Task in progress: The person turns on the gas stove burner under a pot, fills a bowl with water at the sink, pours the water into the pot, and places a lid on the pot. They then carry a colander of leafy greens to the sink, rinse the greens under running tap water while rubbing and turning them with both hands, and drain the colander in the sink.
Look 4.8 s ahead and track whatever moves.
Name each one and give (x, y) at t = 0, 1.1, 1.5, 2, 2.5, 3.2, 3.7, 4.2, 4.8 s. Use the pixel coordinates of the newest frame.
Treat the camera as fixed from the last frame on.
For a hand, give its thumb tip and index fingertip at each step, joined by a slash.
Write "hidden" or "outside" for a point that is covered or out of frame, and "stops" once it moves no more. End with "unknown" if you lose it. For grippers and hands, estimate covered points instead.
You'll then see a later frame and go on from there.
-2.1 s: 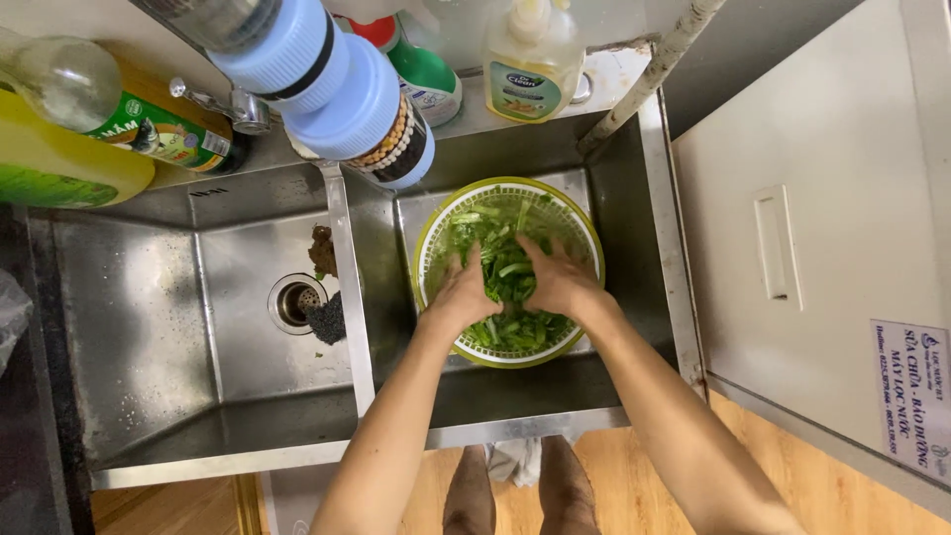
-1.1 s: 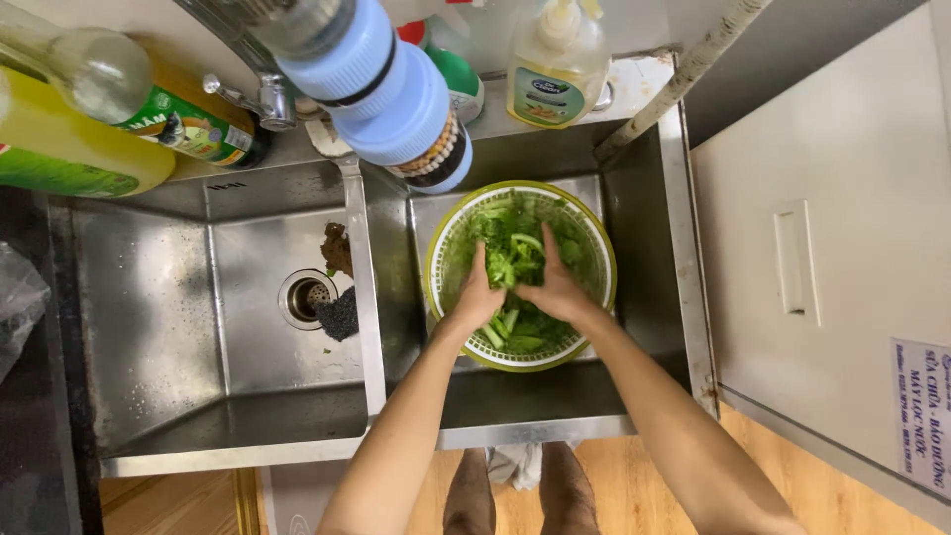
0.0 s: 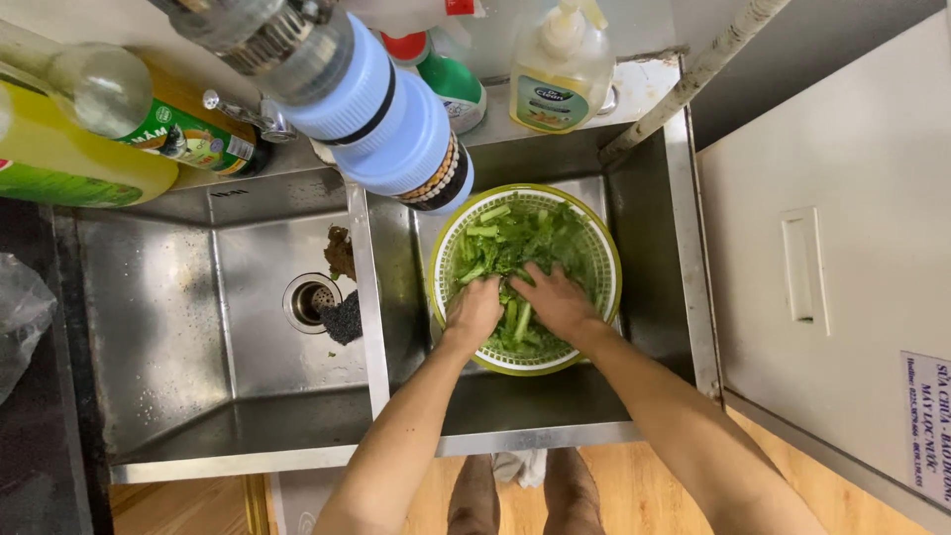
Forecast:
left hand: (488, 301)/(493, 290) (498, 277)/(493, 248) (502, 304)/(487, 246) (497, 292)/(493, 252) (511, 315)/(513, 245) (509, 302)/(506, 244) (498, 325)/(490, 267) (495, 295)/(474, 250) (488, 324)/(500, 267)
right hand: (547, 311)/(513, 279) (515, 325)/(522, 237) (510, 300)/(523, 255) (515, 300)/(536, 241) (532, 302)/(524, 246) (523, 293)/(540, 230) (536, 309)/(532, 254) (526, 296)/(539, 237) (549, 314)/(524, 251)

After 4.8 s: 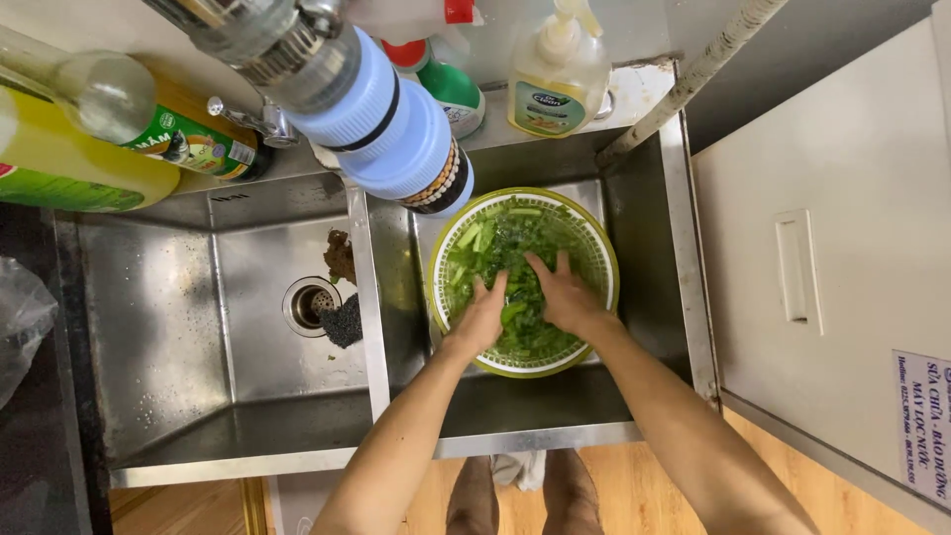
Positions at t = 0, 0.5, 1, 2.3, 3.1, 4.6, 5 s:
chopped leafy greens: (520, 284) (517, 282) (512, 280) (518, 299) (506, 306) (505, 299) (518, 305)
left hand: (490, 326)/(502, 270) (504, 322)/(491, 245) (494, 296)/(488, 245) (510, 341)/(500, 275) (489, 337)/(487, 273) (462, 280)/(466, 283) (485, 280)/(486, 271)
right hand: (551, 317)/(527, 253) (533, 323)/(526, 244) (523, 281)/(522, 246) (519, 315)/(524, 264) (508, 329)/(507, 275) (522, 289)/(525, 270) (538, 278)/(540, 254)

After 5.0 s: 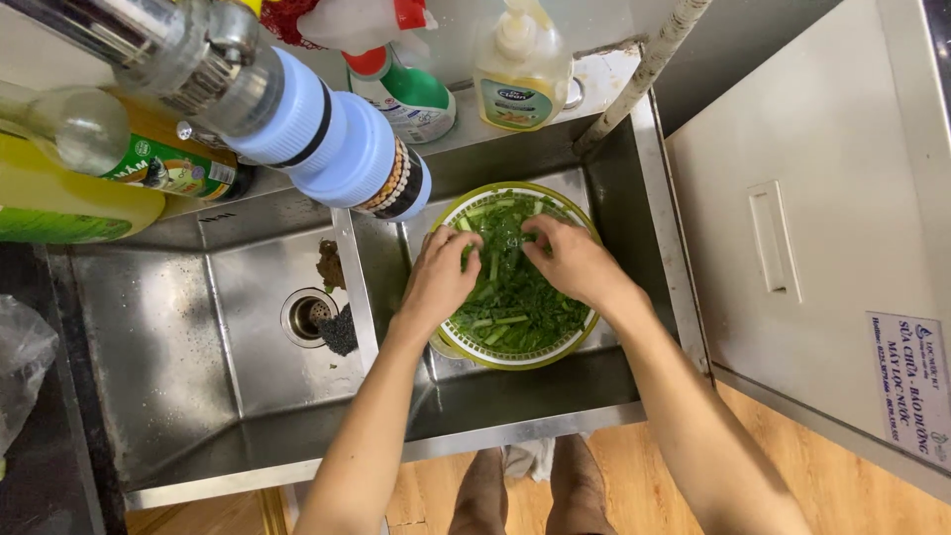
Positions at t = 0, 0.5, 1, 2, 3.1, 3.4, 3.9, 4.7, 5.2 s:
white plastic colander: (513, 275) (513, 275) (513, 275) (522, 276) (517, 270) (516, 271) (514, 271) (418, 265) (364, 323)
chopped leafy greens: (510, 278) (513, 271) (518, 273) (516, 281) (516, 273) (515, 274) (512, 275) (427, 270) (389, 315)
left hand: (476, 256)/(477, 248) (482, 266)/(483, 249) (460, 267)/(444, 242) (452, 271)/(435, 250) (438, 274)/(424, 245) (440, 274)/(427, 246) (427, 281)/(420, 258) (297, 258)/(299, 233) (247, 320)/(247, 293)
right hand: (526, 249)/(527, 227) (532, 263)/(536, 245) (566, 253)/(564, 219) (524, 249)/(502, 206) (577, 230)/(584, 211) (566, 239)/(555, 237) (593, 235)/(588, 207) (533, 225)/(539, 196) (481, 238)/(482, 210)

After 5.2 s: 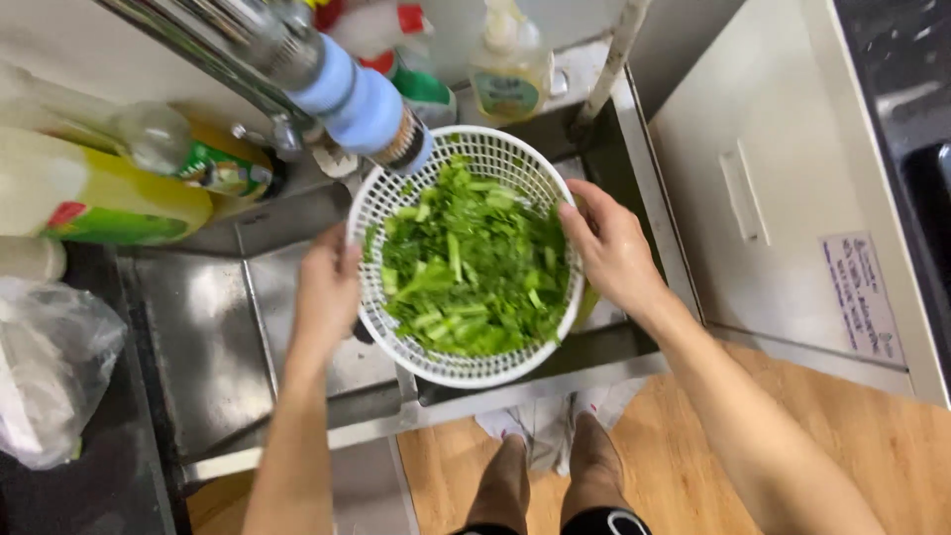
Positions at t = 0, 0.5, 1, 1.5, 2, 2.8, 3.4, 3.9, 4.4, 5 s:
white plastic colander: (465, 257) (506, 280) (521, 278) (528, 274) (520, 263) (494, 263) (539, 201) (530, 185) (535, 197) (550, 194)
yellow-green plastic basin: hidden hidden hidden hidden hidden hidden (501, 271) (477, 273) (478, 284) (480, 283)
chopped leafy greens: (473, 263) (515, 282) (527, 276) (536, 268) (532, 248) (494, 249) (544, 205) (538, 192) (541, 201) (558, 196)
left hand: (350, 250)/(351, 230) (387, 258)/(391, 239) (424, 248)/(431, 243) (419, 247)/(425, 236) (411, 241)/(416, 225) (372, 214)/(377, 200) (446, 287)/(447, 284) (447, 299)/(448, 301) (442, 303)/(435, 281) (443, 293)/(412, 247)
right hand: (562, 209)/(563, 188) (613, 238)/(607, 216) (623, 248)/(614, 236) (636, 253)/(633, 230) (633, 247)/(632, 223) (587, 272)/(581, 261) (630, 252)/(610, 245) (613, 245)/(592, 245) (620, 249)/(597, 253) (638, 249)/(615, 252)

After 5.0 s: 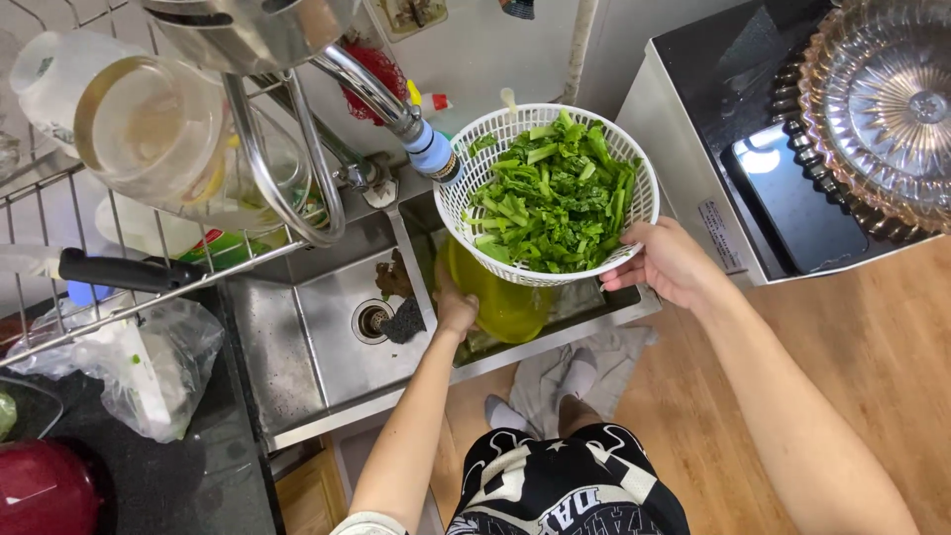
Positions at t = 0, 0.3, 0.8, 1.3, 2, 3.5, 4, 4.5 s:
white plastic colander: (545, 196) (548, 201) (556, 206) (549, 211) (557, 171) (605, 246) (591, 254) (561, 255)
yellow-green plastic basin: (499, 285) (482, 281) (452, 266) (456, 263) (517, 271) (488, 277) (486, 266) (479, 283)
chopped leafy greens: (553, 198) (556, 202) (562, 207) (554, 212) (564, 173) (608, 243) (592, 254) (566, 254)
left hand: (469, 300)/(437, 263) (466, 290)/(456, 236) (458, 279)/(483, 237) (489, 290)/(499, 265) (506, 294)/(524, 261) (465, 273)/(445, 243) (458, 300)/(451, 285) (456, 301)/(454, 295)
right hand: (628, 232)/(610, 238) (632, 239)/(613, 242) (636, 242)/(617, 247) (629, 244)/(611, 249) (633, 215)/(613, 212) (680, 300)/(660, 288) (659, 311)/(644, 301) (629, 309)/(617, 300)

